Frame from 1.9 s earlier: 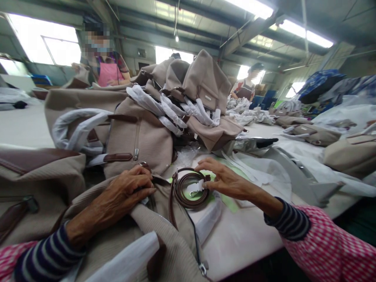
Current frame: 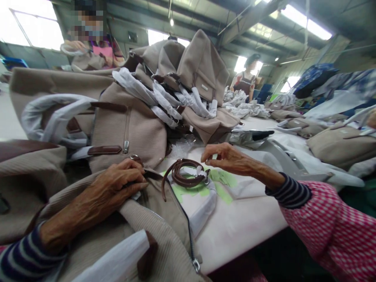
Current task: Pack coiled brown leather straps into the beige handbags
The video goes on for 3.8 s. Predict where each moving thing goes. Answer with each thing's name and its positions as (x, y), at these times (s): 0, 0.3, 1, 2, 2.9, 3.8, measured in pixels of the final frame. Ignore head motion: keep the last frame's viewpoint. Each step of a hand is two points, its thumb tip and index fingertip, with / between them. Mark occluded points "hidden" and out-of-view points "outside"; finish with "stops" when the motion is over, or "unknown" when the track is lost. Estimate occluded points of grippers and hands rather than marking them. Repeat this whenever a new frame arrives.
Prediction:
coiled brown leather strap: (187, 174) (188, 174) (182, 172) (181, 173) (169, 177) (164, 178)
beige handbag with wrapped handles: (129, 233) (125, 231) (131, 240) hidden (134, 252) (135, 243)
right hand: (206, 163)/(203, 166) (205, 181)/(203, 174) (191, 181)/(190, 166) (193, 182)/(190, 175) (181, 191)/(167, 181) (170, 195)/(160, 189)

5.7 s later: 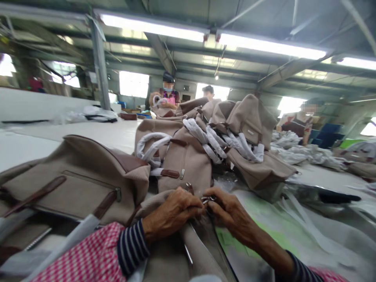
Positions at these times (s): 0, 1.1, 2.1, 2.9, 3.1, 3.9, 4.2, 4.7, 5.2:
coiled brown leather strap: (206, 202) (208, 201) (203, 196) (206, 205) (205, 206) (217, 206) (223, 207) (220, 207) (215, 205)
beige handbag with wrapped handles: (179, 247) (179, 261) (178, 261) (182, 259) (181, 261) (183, 272) (185, 270) (181, 274) (180, 271)
left hand: (205, 207)/(203, 216) (204, 212)/(198, 224) (199, 209)/(196, 221) (202, 201)/(200, 209) (202, 202)/(201, 206) (201, 208)/(199, 212) stops
right hand: (207, 201)/(203, 202) (199, 186)/(201, 196) (196, 193)/(193, 197) (208, 198)/(209, 195) (203, 201)/(204, 200) (225, 206)/(225, 207) (228, 238)/(227, 234) (220, 238)/(219, 240) (208, 219)/(207, 220)

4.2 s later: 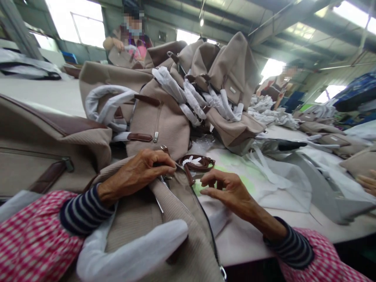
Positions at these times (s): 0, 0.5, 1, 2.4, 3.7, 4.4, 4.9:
coiled brown leather strap: (197, 164) (194, 165) (188, 163) (202, 162) (201, 163) (218, 144) (210, 152)
beige handbag with wrapped handles: (153, 223) (150, 227) (148, 226) (153, 216) (167, 234) (172, 214) (172, 214)
left hand: (177, 169)/(176, 173) (176, 170)/(175, 174) (176, 168)/(174, 174) (175, 169)/(170, 178) (154, 208)/(179, 205) (219, 152)/(209, 157) (215, 160)/(209, 158)
right hand: (201, 189)/(201, 186) (194, 190)/(193, 191) (182, 176)/(181, 178) (170, 175)/(172, 178) (204, 172)/(201, 171) (217, 161)/(214, 160) (218, 160)/(216, 160)

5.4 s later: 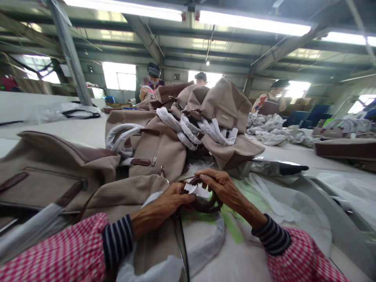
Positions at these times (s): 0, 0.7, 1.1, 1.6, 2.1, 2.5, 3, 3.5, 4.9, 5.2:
coiled brown leather strap: (203, 193) (201, 196) (203, 194) (202, 196) (204, 198) (206, 203) (198, 194) (195, 198) (185, 179) (184, 180)
left hand: (200, 198)/(200, 195) (198, 190)/(198, 182) (195, 190)/(192, 186) (195, 191)/(193, 184) (195, 193)/(192, 187) (198, 192)/(194, 193) (189, 180)/(187, 183) (188, 181)/(187, 185) (178, 168)/(178, 171) (176, 166)/(178, 170)
right hand: (201, 176)/(194, 177) (195, 180)/(191, 180) (200, 177)/(202, 178) (200, 187)/(198, 182) (204, 190)/(201, 185) (202, 194)/(198, 191) (198, 188)/(192, 174) (197, 189)/(186, 177) (189, 173)/(185, 167) (189, 173)/(185, 170)

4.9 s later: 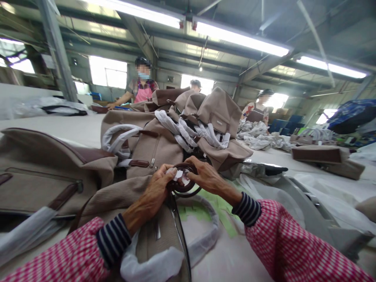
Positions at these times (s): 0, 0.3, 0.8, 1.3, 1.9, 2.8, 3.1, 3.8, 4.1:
left hand: (180, 169)/(178, 172) (178, 167)/(179, 171) (180, 169)/(183, 175) (180, 169)/(181, 174) (183, 173)/(183, 179) (189, 178)/(188, 187) (186, 179)/(185, 188) (188, 180)/(186, 187) (190, 180)/(189, 188)
right hand: (188, 174)/(185, 168) (189, 173)/(184, 171) (191, 171)/(190, 171) (188, 169)/(187, 160) (186, 184)/(185, 182) (192, 178)/(193, 178) (191, 175)/(192, 180) (196, 181)/(198, 177) (197, 180)/(200, 176)

